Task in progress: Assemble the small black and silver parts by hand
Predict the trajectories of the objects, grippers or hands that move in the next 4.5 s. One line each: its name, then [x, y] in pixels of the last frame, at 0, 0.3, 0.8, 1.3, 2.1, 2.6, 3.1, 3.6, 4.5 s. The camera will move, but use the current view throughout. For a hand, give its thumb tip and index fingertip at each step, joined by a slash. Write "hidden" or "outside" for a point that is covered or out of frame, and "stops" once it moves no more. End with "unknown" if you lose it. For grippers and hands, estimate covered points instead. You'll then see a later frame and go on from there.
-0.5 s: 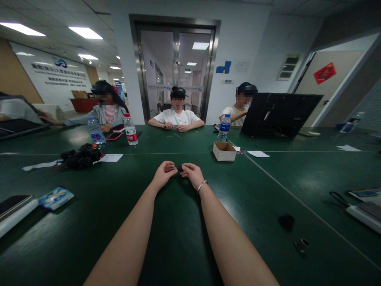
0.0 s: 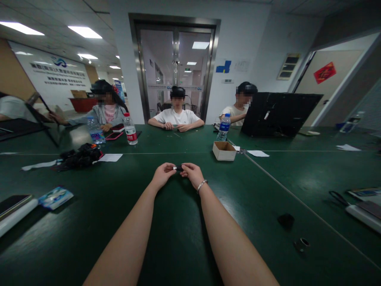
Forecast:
left hand: [177, 170]/[175, 167] [177, 165]/[176, 170] [175, 164]/[175, 171] [175, 164]/[175, 173] [174, 164]/[175, 173] [175, 164]/[175, 174] [175, 164]/[176, 172] [176, 166]/[176, 173] [170, 161]/[174, 162]

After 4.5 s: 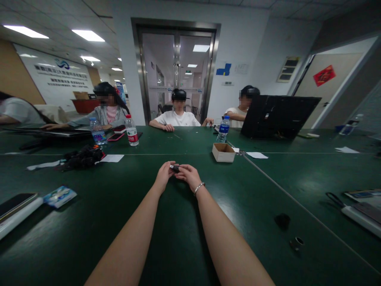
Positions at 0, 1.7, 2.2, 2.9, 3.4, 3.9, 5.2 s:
black plastic cap: [176, 169] hidden hidden [13, 250] stops
silver metal connector: [171, 167] hidden hidden [36, 235] stops
black plastic cap: [282, 221] [187, 179] [179, 176] [185, 172] [184, 169] [181, 169] [181, 168]
silver metal connector: [296, 243] [296, 243] [296, 243] [296, 243] [179, 170] [177, 169] [176, 167]
right hand: [178, 168]/[180, 167] [186, 180]/[184, 178] [177, 178]/[179, 174] [185, 164]/[185, 166] [184, 167]/[186, 165] [182, 169]/[183, 165] [183, 168]/[183, 164]

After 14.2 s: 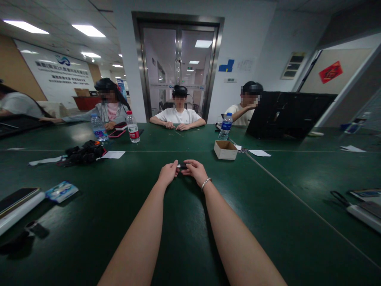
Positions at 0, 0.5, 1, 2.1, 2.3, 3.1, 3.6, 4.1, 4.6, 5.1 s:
left hand: [178, 161]/[179, 169] [178, 162]/[179, 170] [179, 163]/[180, 168] [179, 162]/[179, 172] [180, 164]/[180, 169] [183, 169]/[181, 166] [183, 169]/[180, 168] [183, 167]/[179, 162] [181, 168]/[180, 165] [178, 160]/[176, 173]

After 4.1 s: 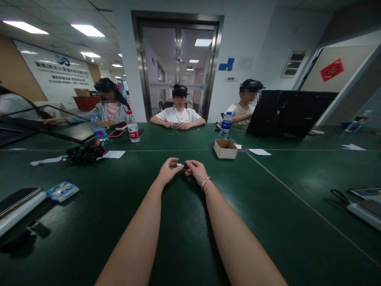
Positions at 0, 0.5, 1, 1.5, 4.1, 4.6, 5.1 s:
silver metal connector: [39, 228] [39, 228] [39, 228] [39, 228] hidden [120, 189] [159, 170]
black plastic cap: [186, 165] [185, 166] [182, 167] [182, 165] [283, 221] [288, 232] [288, 232]
silver metal connector: [180, 164] [180, 165] [178, 166] [178, 164] hidden [302, 221] hidden
left hand: [182, 166]/[179, 161] [181, 167]/[180, 164] [178, 159]/[176, 172] [180, 164]/[180, 164] unknown
right hand: [185, 161]/[185, 163] [186, 162]/[186, 163] [184, 167]/[183, 162] [185, 166]/[184, 162] [287, 216]/[279, 223] [306, 216]/[292, 215] unknown

